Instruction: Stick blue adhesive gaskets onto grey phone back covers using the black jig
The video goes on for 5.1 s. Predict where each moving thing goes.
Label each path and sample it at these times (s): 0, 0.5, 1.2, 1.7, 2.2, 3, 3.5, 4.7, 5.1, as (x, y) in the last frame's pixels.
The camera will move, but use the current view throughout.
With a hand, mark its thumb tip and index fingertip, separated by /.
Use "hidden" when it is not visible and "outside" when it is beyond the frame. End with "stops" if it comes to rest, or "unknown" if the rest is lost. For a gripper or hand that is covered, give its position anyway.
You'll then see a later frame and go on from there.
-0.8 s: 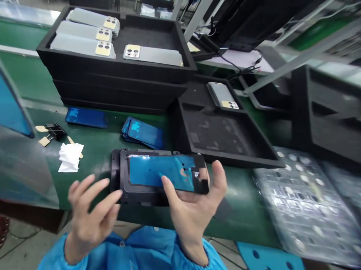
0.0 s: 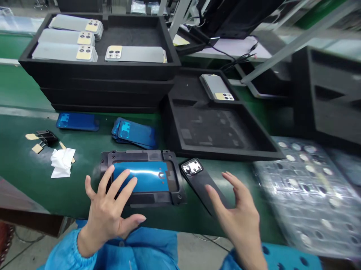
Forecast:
grey phone back cover: (203, 185) (223, 188) (154, 234) (156, 237) (149, 245) (168, 251) (157, 183) (148, 180) (146, 181)
blue adhesive gasket: (142, 177) (148, 175) (162, 185) (162, 185) (162, 185) (162, 185) (162, 185) hidden hidden
left hand: (144, 215)/(135, 180) (143, 216)/(148, 191) (154, 218)/(99, 167) (144, 214)/(112, 165) (134, 199)/(122, 173) (107, 189)/(101, 173) (113, 170)/(109, 159) (117, 176)/(107, 164) (116, 176)/(108, 165)
right hand: (206, 186)/(218, 175) (214, 202)/(231, 188) (168, 247)/(139, 245) outside/(133, 228) outside/(140, 246) outside/(166, 217) (178, 197)/(168, 167) (171, 186)/(159, 164) (170, 188)/(159, 163)

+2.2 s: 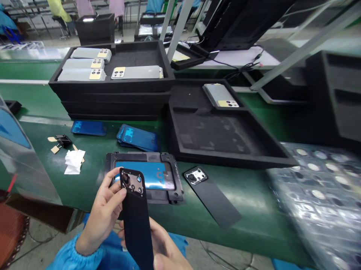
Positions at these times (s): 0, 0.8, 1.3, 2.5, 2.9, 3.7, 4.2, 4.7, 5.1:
grey phone back cover: (136, 218) (153, 226) (151, 177) (143, 173) (142, 174) (143, 175) (142, 174) (143, 173) (140, 174)
left hand: (130, 186)/(123, 168) (108, 177)/(105, 166) (115, 166)/(113, 158) (119, 173)/(112, 162) (119, 172)/(113, 164) (120, 173)/(117, 168) (120, 172)/(114, 171) (120, 170)/(111, 174) (120, 171)/(113, 175)
right hand: outside/(135, 231) (171, 269)/(160, 209) (174, 195)/(166, 167) (168, 185)/(157, 164) (168, 187)/(158, 164) (167, 187)/(156, 163) (156, 193)/(145, 169) (163, 175)/(163, 165) (158, 215)/(161, 182)

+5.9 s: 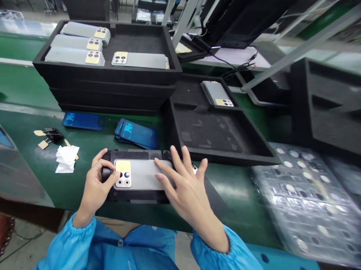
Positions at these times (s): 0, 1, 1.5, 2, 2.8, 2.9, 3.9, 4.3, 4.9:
grey phone back cover: (144, 174) (100, 219) (140, 240) (78, 228) (107, 219) (114, 236) (80, 206) (106, 210) (147, 121)
left hand: (118, 171)/(112, 172) (66, 226)/(113, 195) (127, 256)/(160, 232) (45, 204)/(103, 202) (82, 200)/(74, 230) (92, 210)/(79, 239) (49, 190)/(49, 218) unknown
right hand: (156, 173)/(150, 161) outside (127, 248)/(159, 241) (136, 232)/(137, 229) (125, 227)/(134, 245) (137, 214)/(141, 235) (114, 256)/(117, 268) (113, 256)/(129, 209) (147, 151)/(159, 120)

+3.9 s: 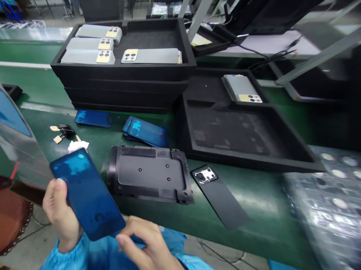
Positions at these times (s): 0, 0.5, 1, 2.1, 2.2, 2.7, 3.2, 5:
grey phone back cover: (87, 194) (110, 199) (157, 116) (147, 133) stops
blue adhesive gasket: hidden hidden hidden hidden hidden (23, 181) (41, 171) (164, 162)
clear sheet of blue gaskets: (18, 143) (18, 143) (18, 143) (12, 118) (12, 117) (52, 108) (44, 106) (47, 109)
right hand: (115, 240)/(118, 253) (114, 240)/(131, 200) (154, 147)/(167, 115) (77, 192)/(75, 167) (12, 256)/(22, 181) (35, 192)/(50, 202) (59, 178)/(69, 185) (168, 167)/(214, 153)

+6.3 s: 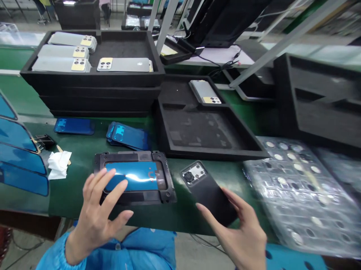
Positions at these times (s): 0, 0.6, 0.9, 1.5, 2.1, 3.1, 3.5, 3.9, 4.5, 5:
grey phone back cover: (210, 194) (133, 224) (131, 220) (122, 225) (144, 174) (137, 179) stops
left hand: (126, 208)/(126, 183) (124, 208)/(96, 169) (124, 204)/(108, 168) (111, 193)/(111, 175) (92, 173)/(93, 165) (109, 176)/(102, 167) (109, 175)/(102, 167) (108, 176)/(102, 167) (108, 174)/(101, 169) (108, 174)/(100, 170)
right hand: (200, 201)/(220, 186) (152, 233)/(136, 234) (151, 245)/(116, 226) outside/(116, 244) (157, 188)/(165, 161) (151, 187)/(149, 161) (151, 187)/(148, 162) (151, 187)/(149, 163) (150, 186)/(145, 163) (148, 188)/(137, 171)

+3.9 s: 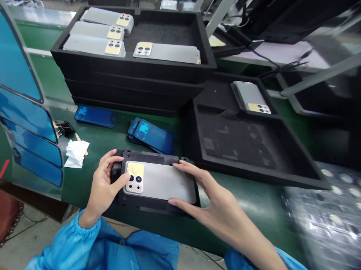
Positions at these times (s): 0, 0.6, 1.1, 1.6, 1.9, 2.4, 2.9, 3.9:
right hand: (173, 193)/(175, 167) (172, 192)/(170, 166) (168, 193)/(159, 172) (173, 207)/(172, 175) (182, 183)/(183, 166) (175, 219)/(185, 190) (132, 211)/(141, 179) (175, 170)/(169, 165)

